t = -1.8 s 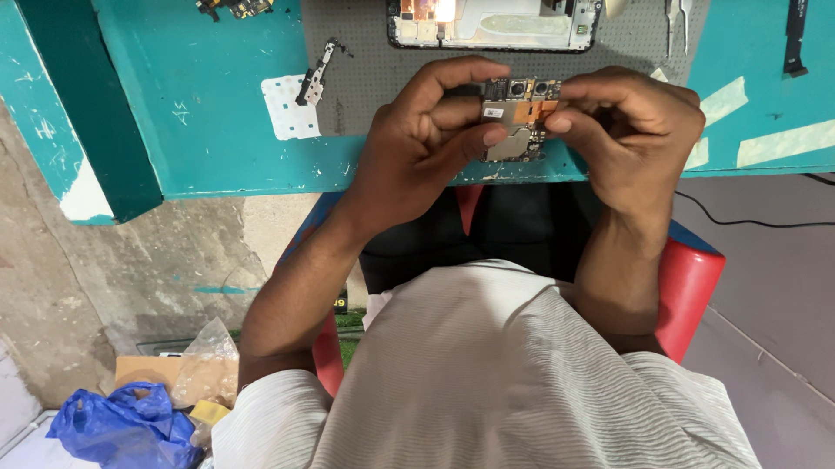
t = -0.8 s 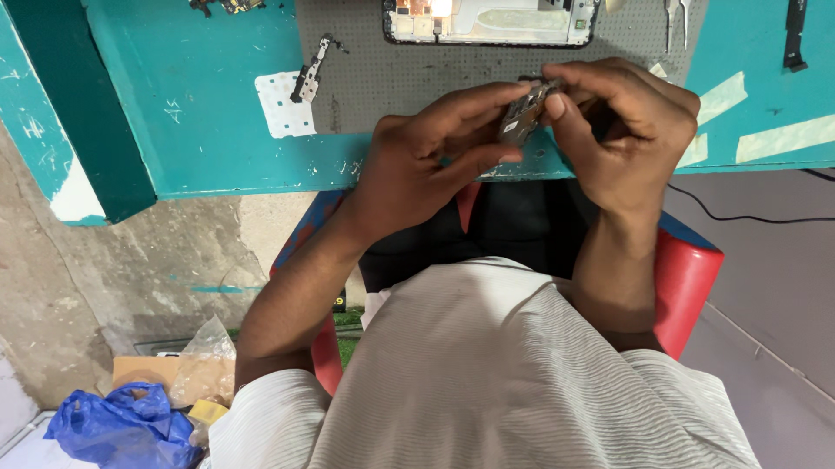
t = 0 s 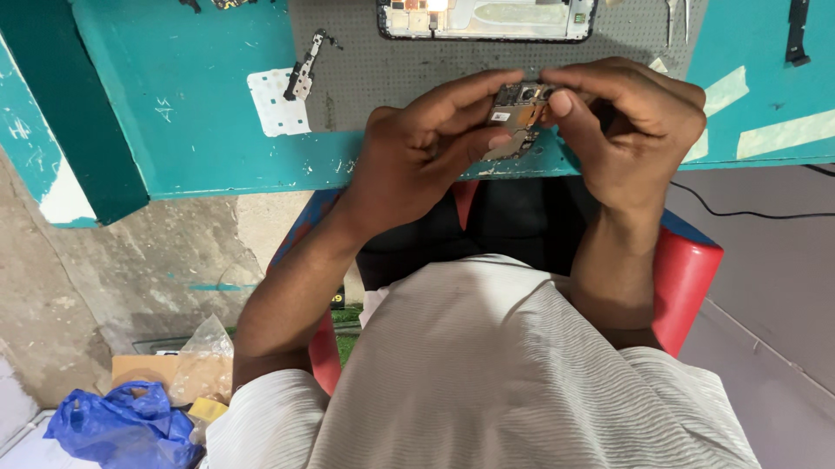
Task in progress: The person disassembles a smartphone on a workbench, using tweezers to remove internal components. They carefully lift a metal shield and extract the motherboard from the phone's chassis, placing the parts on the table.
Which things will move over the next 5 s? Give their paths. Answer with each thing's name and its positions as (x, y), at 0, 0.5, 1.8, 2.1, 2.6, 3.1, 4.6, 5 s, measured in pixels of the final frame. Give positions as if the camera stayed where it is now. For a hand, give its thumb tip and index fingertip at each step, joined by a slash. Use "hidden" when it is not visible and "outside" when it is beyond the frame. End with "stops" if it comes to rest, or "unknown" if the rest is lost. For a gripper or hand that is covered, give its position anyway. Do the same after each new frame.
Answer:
smartphone motherboard: (518, 119) (533, 113) (507, 107) (525, 128) (499, 121) (487, 100) (492, 95) (494, 91)
small camera module with orange flex cable: hidden hidden hidden hidden (533, 101) (524, 74) hidden hidden
left hand: (502, 141)/(503, 79) (498, 146)/(522, 110) (499, 167)/(526, 148) (502, 166)/(502, 82) (472, 138)/(487, 95) (468, 127)/(475, 77) (484, 147)/(486, 78) (480, 142)/(487, 67)
right hand: (553, 86)/(560, 69) (546, 94)/(554, 86) (552, 112)/(561, 83) (566, 103)/(568, 80) (544, 79)/(555, 41) (524, 85)/(542, 77) (510, 71)/(523, 58) (525, 63)/(535, 49)

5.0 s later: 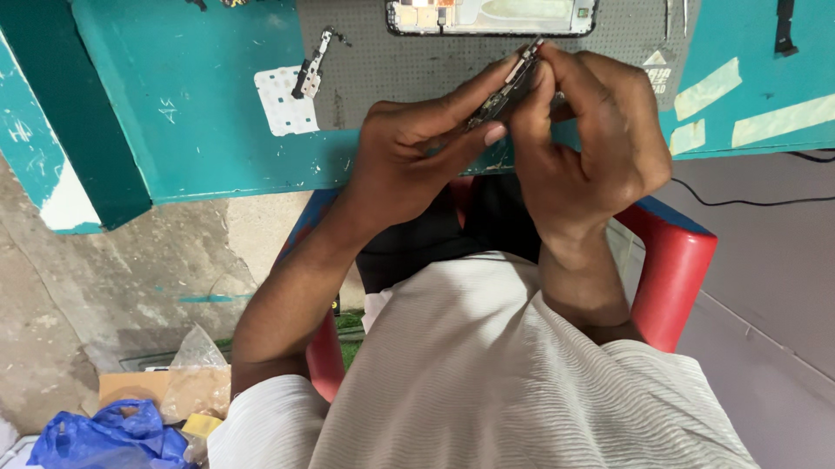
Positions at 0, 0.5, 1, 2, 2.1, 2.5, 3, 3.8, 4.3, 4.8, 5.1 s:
smartphone motherboard: (509, 86) (504, 80) (505, 79) (476, 70) (471, 67) (469, 64) (469, 58) (478, 58) (473, 61) (476, 58) (479, 63)
small camera module with orange flex cable: hidden (538, 51) (544, 52) (505, 94) (498, 87) (490, 84) (492, 74) (518, 69) (509, 74) (512, 79) (517, 84)
left hand: (493, 137)/(501, 64) (487, 125)/(490, 67) (481, 117)/(486, 61) (465, 112)/(482, 87) (463, 103)/(480, 84) (464, 103)/(479, 79) (466, 98)/(480, 77) (475, 99)/(487, 88) (467, 97)/(485, 83) (469, 94)/(486, 68) (470, 101)/(488, 84)
right hand: (541, 59)/(553, 44) (545, 62)/(563, 47) (553, 71)/(574, 54) (496, 113)/(518, 109) (500, 109)/(517, 105) (496, 97)/(505, 92) (488, 94)/(499, 92) (497, 89)/(515, 86) (506, 89)/(513, 82) (527, 84)/(543, 62) (517, 94)/(527, 87)

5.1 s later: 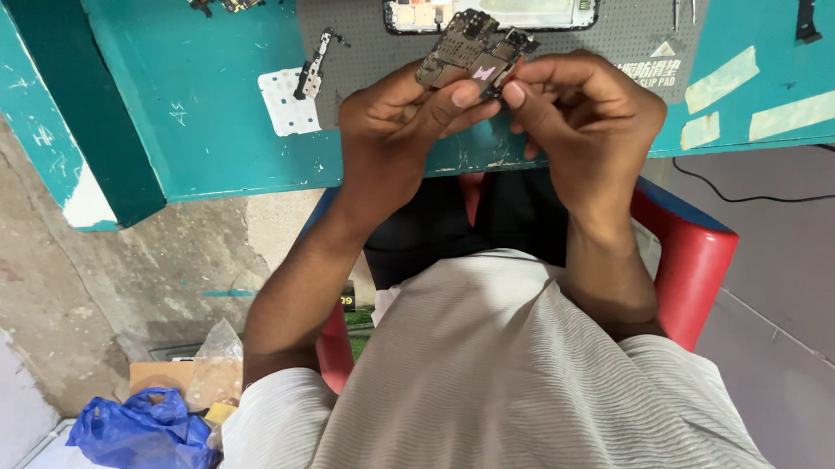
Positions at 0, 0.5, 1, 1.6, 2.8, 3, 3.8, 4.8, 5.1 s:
smartphone motherboard: (472, 56) (480, 73) (460, 51) (452, 45) (484, 94) (487, 119) (506, 124) (505, 116) (496, 99)
small camera module with orange flex cable: (506, 76) (515, 78) (558, 97) outside stops
left hand: (461, 95)/(481, 77) (466, 103)/(479, 73) (454, 87)/(470, 65) (451, 88)/(467, 62) (474, 113)/(489, 83) (478, 121)/(491, 97) (463, 121)/(485, 61) (480, 122)/(487, 73) (468, 109)/(469, 59)
right hand: (513, 86)/(523, 79) (512, 92)/(525, 79) (562, 94)/(581, 83) (760, 5)/(761, 13) (514, 96)/(557, 64) (529, 96)/(550, 92) (559, 72)/(562, 78) (545, 63)/(550, 55) (542, 68)/(555, 53)

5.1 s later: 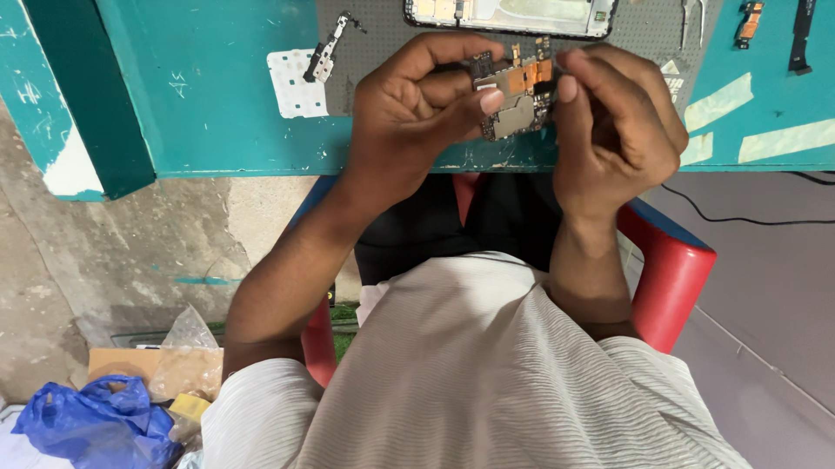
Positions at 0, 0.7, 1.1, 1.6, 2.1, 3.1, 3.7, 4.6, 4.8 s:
smartphone motherboard: (515, 94) (513, 89) (513, 90) (513, 85) (515, 83) (508, 73) (502, 63) stops
left hand: (490, 100)/(493, 52) (488, 99)/(486, 58) (487, 101)/(488, 63) (480, 98)/(489, 55) (472, 91)/(490, 49) (461, 73)/(477, 31) (454, 72)/(467, 23) (459, 84)/(470, 26) (465, 93)/(474, 43)
right hand: (561, 69)/(578, 54) (537, 83)/(569, 69) (540, 81)/(566, 70) (544, 73)/(560, 60) (549, 72)/(563, 54) (557, 75)/(576, 46) (530, 95)/(564, 58) (541, 89)/(571, 54) (539, 90)/(567, 61)

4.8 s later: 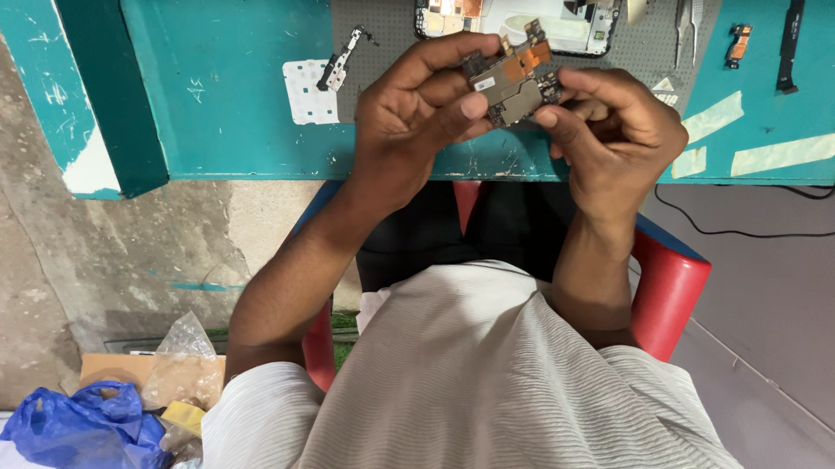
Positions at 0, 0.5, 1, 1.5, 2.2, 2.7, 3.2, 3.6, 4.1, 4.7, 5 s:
smartphone motherboard: (514, 81) (519, 117) (518, 118) (516, 87) (509, 96) (491, 115) (487, 123) (487, 123) (492, 119) stops
left hand: (474, 104)/(483, 58) (487, 130)/(499, 149) (494, 127)/(500, 141) (480, 106)/(495, 75) (486, 102)/(497, 67) (489, 90)/(482, 41) (493, 95)/(481, 37) (494, 94)/(487, 43) stops
right hand: (541, 104)/(568, 78) (564, 99)/(573, 112) (560, 99)/(574, 110) (546, 94)/(579, 66) (536, 80)/(557, 58) (519, 99)/(532, 89) (509, 108)/(514, 112) (507, 106)/(516, 113) (516, 102)/(516, 102) stops

